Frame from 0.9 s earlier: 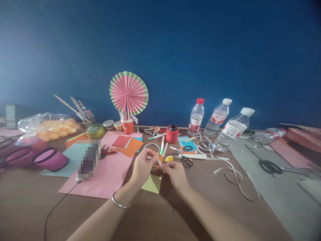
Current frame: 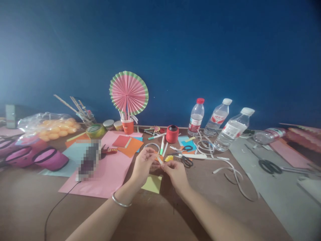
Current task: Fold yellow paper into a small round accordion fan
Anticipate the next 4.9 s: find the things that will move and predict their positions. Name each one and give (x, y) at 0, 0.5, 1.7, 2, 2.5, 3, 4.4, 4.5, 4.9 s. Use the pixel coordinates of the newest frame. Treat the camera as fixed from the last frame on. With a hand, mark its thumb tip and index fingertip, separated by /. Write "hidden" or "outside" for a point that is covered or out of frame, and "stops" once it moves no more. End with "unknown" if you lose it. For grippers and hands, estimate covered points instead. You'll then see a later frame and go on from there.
left hand: (156, 154)/(153, 152) (158, 158)/(157, 162) (160, 158)/(159, 158) (160, 158)/(158, 156) (159, 158)/(158, 159) (158, 157)/(159, 160) (160, 161)/(161, 165) (161, 162)/(161, 165) (161, 165)/(163, 167)
right hand: (161, 164)/(163, 170) (161, 164)/(160, 166) (164, 163)/(166, 163) (165, 163)/(165, 164) (164, 162)/(163, 166) (168, 159)/(166, 158) (165, 163)/(163, 164) (165, 163)/(163, 164) (165, 164)/(165, 166)

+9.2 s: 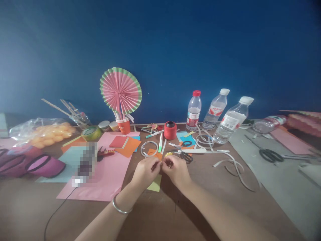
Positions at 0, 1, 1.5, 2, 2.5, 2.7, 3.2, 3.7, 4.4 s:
yellow pleated paper piece: hidden (148, 150) (151, 149) (158, 155) stops
yellow pleated paper piece: (169, 154) (169, 154) (168, 154) (168, 153) (165, 155) (164, 155) (165, 157) stops
left hand: (159, 163)/(160, 167) (142, 149)/(142, 151) (146, 150)/(146, 152) (156, 155)/(155, 159) (159, 158)/(157, 156) stops
right hand: (165, 163)/(164, 165) (179, 153)/(179, 154) (166, 157)/(165, 154) (166, 156)/(166, 153) (165, 158)/(163, 157) (164, 159)/(162, 157) (164, 159)/(163, 158) (165, 159)/(162, 155) (165, 158)/(166, 155)

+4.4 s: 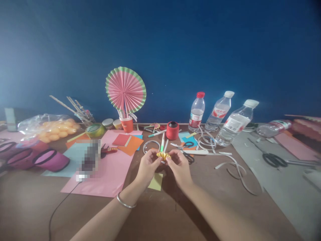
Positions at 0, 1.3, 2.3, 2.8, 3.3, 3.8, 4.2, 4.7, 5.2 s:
left hand: (162, 157)/(160, 155) (163, 159)/(163, 154) (163, 159)/(163, 156) (163, 160)/(165, 156) (162, 161)/(166, 153) (162, 161)/(165, 156) (163, 157)/(161, 155) (163, 159)/(163, 154) (161, 159)/(162, 157)

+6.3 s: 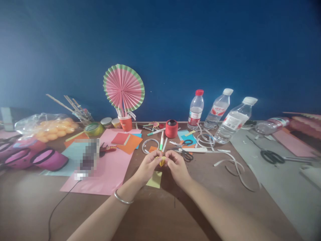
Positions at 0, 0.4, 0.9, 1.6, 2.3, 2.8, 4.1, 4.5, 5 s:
yellow pleated paper piece: (161, 162) (161, 161) (161, 158) (159, 153) (161, 154) (162, 154) stops
yellow pleated paper piece: (164, 162) (164, 159) (165, 158) (167, 154) (167, 155) (166, 154) (166, 149) (168, 149) (171, 148)
left hand: (163, 157)/(162, 161) (161, 157)/(161, 159) (159, 155)/(159, 157) (156, 152)/(156, 153) (157, 152)/(156, 154) (160, 155)/(159, 153) (158, 154)/(155, 153) (160, 155)/(157, 155) (164, 159)/(160, 152)
right hand: (165, 159)/(167, 161) (166, 159)/(168, 159) (168, 157)/(169, 157) (170, 153)/(172, 155) (170, 157)/(168, 153) (169, 151)/(169, 152) (166, 155)/(165, 151) (167, 153)/(167, 152) (171, 150)/(171, 152)

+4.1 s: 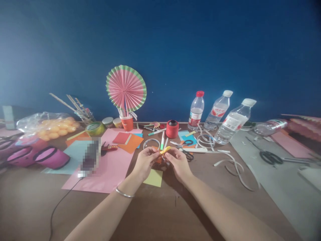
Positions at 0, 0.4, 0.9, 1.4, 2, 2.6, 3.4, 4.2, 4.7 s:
left hand: (160, 154)/(157, 153) (161, 155)/(158, 154) (165, 158)/(162, 151) (162, 154)/(162, 152) (162, 154)/(162, 153) (163, 155)/(160, 152) (163, 155)/(162, 154) (164, 157)/(165, 155) (163, 157)/(165, 158)
right hand: (167, 154)/(166, 151) (168, 152)/(168, 152) (172, 150)/(173, 151) (166, 155)/(167, 155) stops

